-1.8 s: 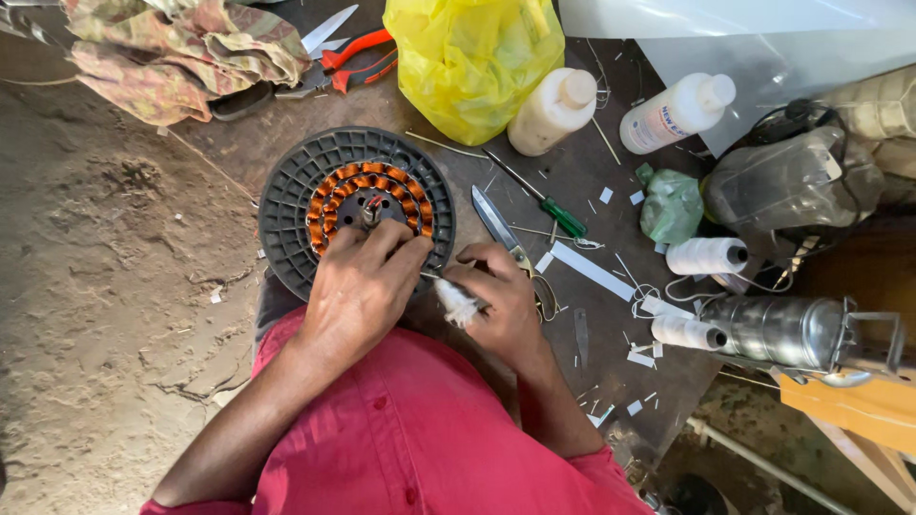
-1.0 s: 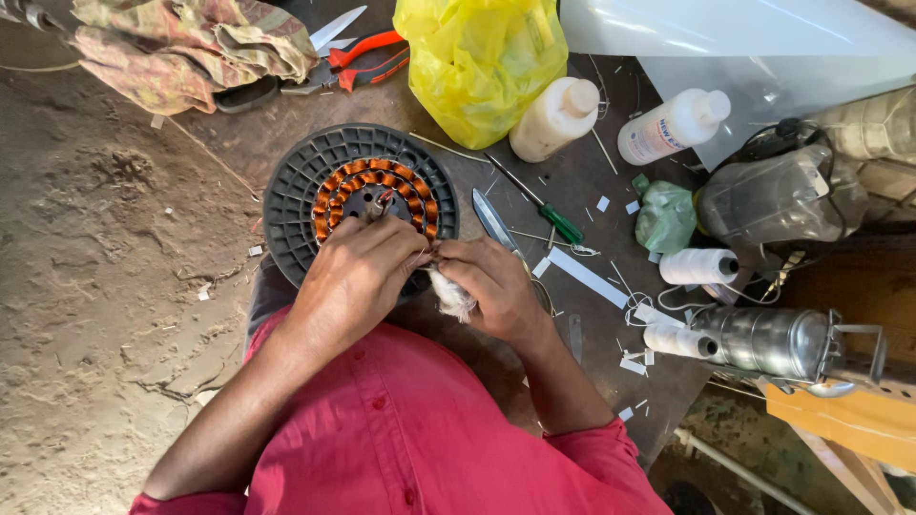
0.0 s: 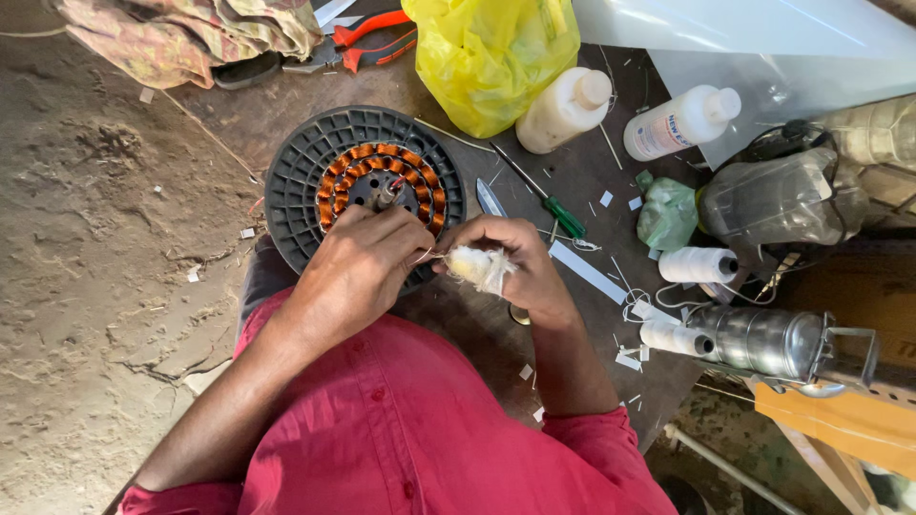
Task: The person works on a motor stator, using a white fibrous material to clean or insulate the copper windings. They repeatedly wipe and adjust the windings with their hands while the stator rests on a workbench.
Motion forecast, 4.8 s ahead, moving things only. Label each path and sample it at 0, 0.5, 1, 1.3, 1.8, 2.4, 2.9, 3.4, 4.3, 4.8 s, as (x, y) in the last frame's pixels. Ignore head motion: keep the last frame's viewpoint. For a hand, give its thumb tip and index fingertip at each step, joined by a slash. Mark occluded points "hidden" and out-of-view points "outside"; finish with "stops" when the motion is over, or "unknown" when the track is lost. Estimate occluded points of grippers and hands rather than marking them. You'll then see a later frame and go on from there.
copper-wound motor stator on black ribbed disc: (376, 193) (372, 193) (372, 192) (372, 194) (375, 191) (372, 198) (371, 196) (374, 202) (402, 212) (426, 225)
left hand: (421, 256)/(428, 246) (430, 254)/(427, 240) (431, 254)/(428, 242) (430, 258)/(428, 242) (425, 263)/(430, 246) (428, 264)/(429, 253) (425, 266)/(428, 253) (421, 273)/(426, 256) (407, 277)/(420, 274) (413, 294)/(422, 287)
right hand: (467, 268)/(454, 252) (468, 245)/(455, 234) (464, 245)/(457, 220) (462, 253)/(455, 222) (469, 213)/(464, 214) (467, 280)/(476, 245) (451, 294)/(462, 256) (468, 273)/(484, 232) (470, 164)/(448, 141) (464, 307)/(495, 291)

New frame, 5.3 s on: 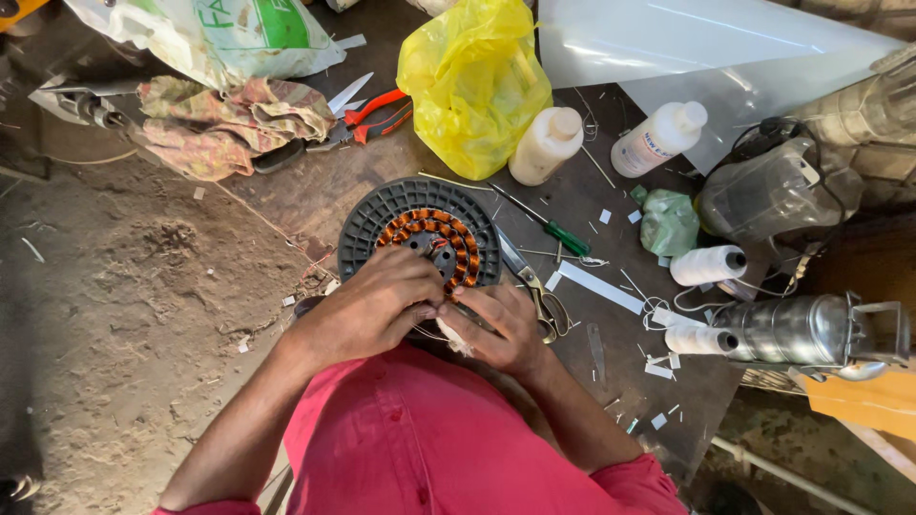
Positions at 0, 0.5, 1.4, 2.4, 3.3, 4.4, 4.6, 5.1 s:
copper-wound motor stator on black ribbed disc: (424, 259) (424, 252) (436, 242) (443, 244) (441, 233) stops
left hand: (433, 317)/(435, 306) (424, 311)/(439, 299) (435, 311)/(446, 285) (407, 321)/(381, 325) (404, 303)/(399, 277) (401, 312)/(413, 303) (398, 319)/(410, 301) (415, 309)/(419, 316)
right hand: (447, 317)/(441, 310) (464, 331)/(457, 314) (535, 263)/(495, 242) (472, 325)/(456, 278) (441, 319)/(411, 268) (431, 310)/(409, 271) (419, 302)/(410, 276) (422, 311)/(409, 282)

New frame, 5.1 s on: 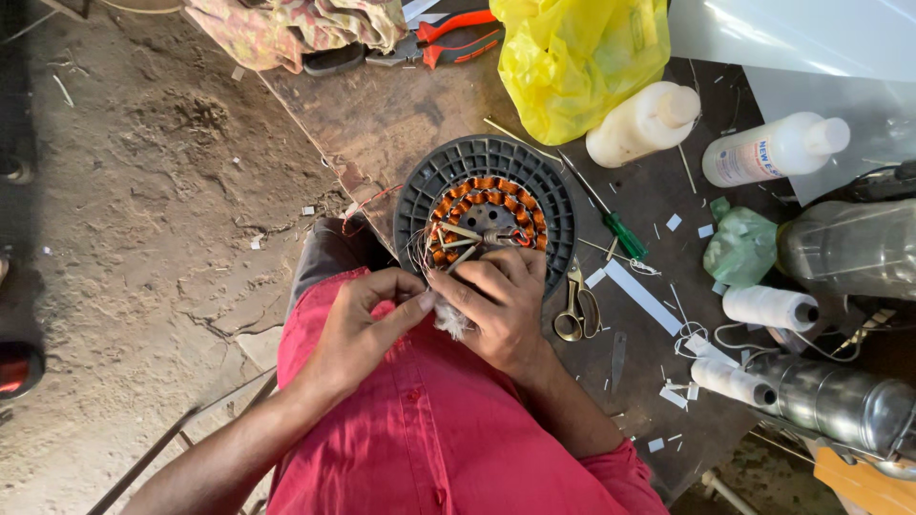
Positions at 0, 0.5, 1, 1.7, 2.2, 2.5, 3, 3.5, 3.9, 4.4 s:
left hand: (429, 301)/(432, 307) (417, 301)/(418, 294) (413, 291)/(425, 296) (422, 292)/(416, 281) (420, 290)/(419, 271) (429, 297)/(415, 264) (428, 298)/(411, 257) (419, 312)/(416, 318) (381, 315)/(401, 313) (425, 301)/(437, 318)

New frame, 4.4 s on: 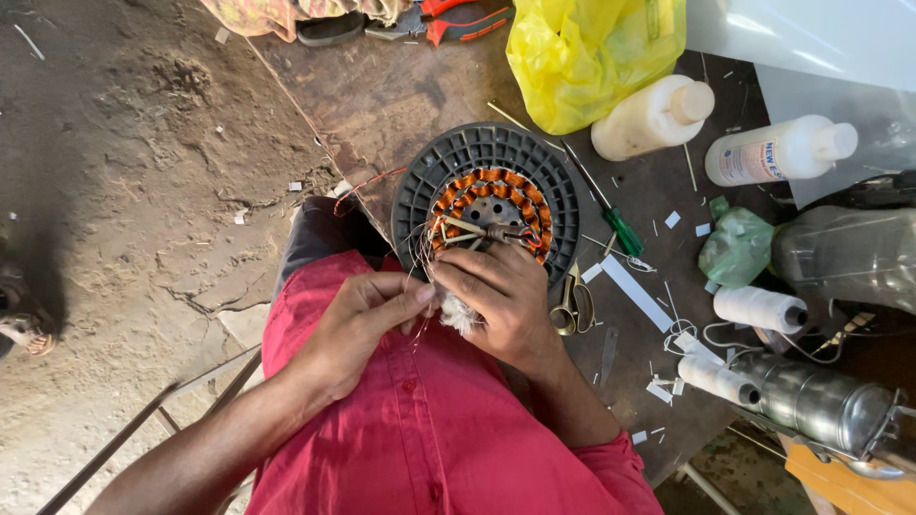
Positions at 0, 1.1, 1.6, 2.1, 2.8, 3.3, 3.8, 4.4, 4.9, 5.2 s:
left hand: (425, 290)/(436, 308) (419, 278)/(416, 268) (403, 278)/(418, 260) (400, 270)/(417, 278) (398, 287)/(407, 269) (401, 262)/(415, 286) (419, 280)/(411, 273) (406, 256)/(422, 274) (408, 261)/(431, 274) (416, 273)/(428, 289)
right hand: (442, 298)/(434, 266) (445, 290)/(455, 204) (436, 283)/(438, 251) (437, 283)/(433, 254) (431, 280)/(432, 254) (434, 282)/(429, 251) (434, 278)/(430, 250) (438, 279)/(432, 251) (449, 278)/(431, 252) (448, 279)/(430, 252)

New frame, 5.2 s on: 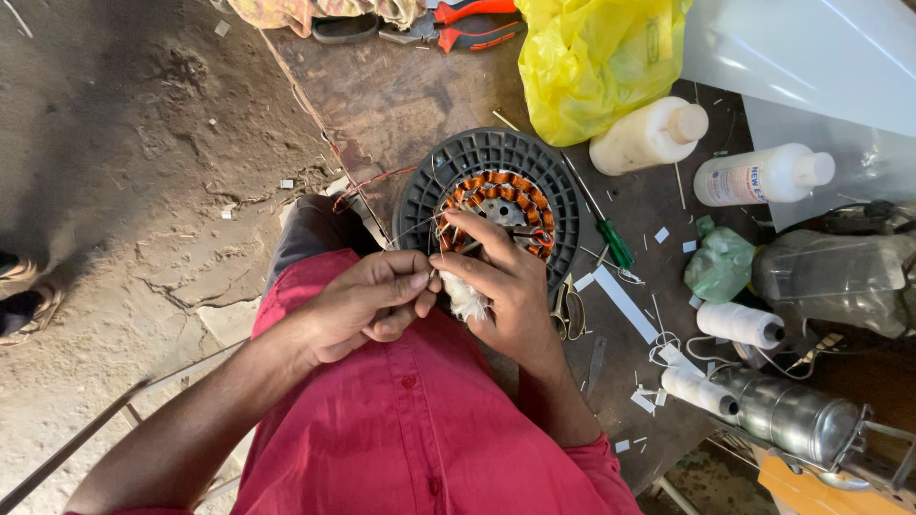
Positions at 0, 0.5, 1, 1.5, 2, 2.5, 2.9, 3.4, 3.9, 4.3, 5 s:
left hand: (420, 273)/(430, 289) (414, 289)/(411, 270) (420, 274)/(435, 294) (421, 269)/(429, 286) (415, 283)/(415, 265) (414, 270)/(432, 294) (412, 270)/(410, 268) (409, 265)/(427, 295) (417, 278)/(414, 270) (408, 274)/(429, 296) (422, 279)/(412, 281)

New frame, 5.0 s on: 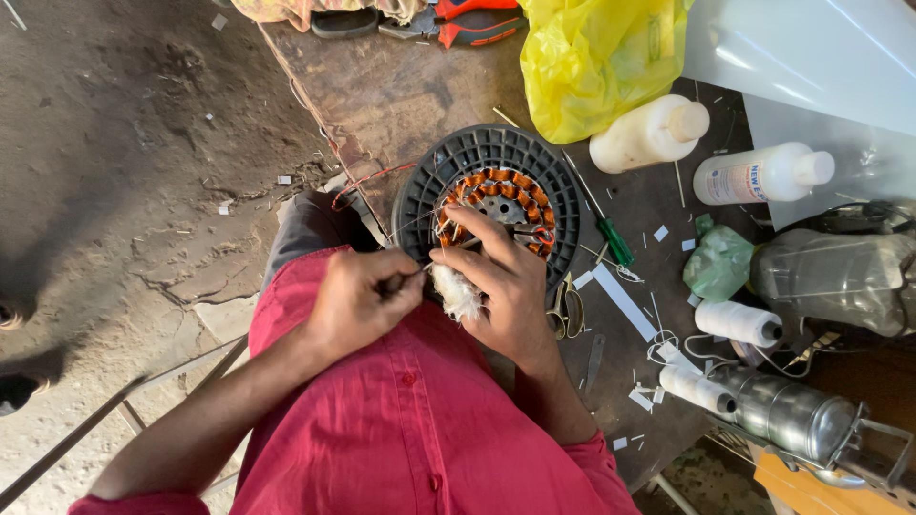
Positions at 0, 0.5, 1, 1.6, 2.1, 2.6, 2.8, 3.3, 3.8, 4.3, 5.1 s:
left hand: (420, 277)/(411, 279) (409, 264)/(427, 286) (418, 275)/(410, 273) (419, 280)/(432, 294) (414, 286)/(415, 265) (419, 275)/(425, 284) (413, 282)/(411, 270) (414, 272)/(428, 291) (416, 281)/(413, 268) (414, 271)/(424, 300) (415, 281)/(414, 270)
right hand: (446, 277)/(437, 249) (443, 275)/(437, 246) (448, 277)/(437, 248) (448, 279)/(438, 247) (446, 278)/(439, 249) (448, 278)/(437, 247) (448, 278)/(440, 248) (445, 278)/(438, 248) (444, 277)/(439, 249) (438, 277)/(438, 248) (481, 315)/(492, 281)

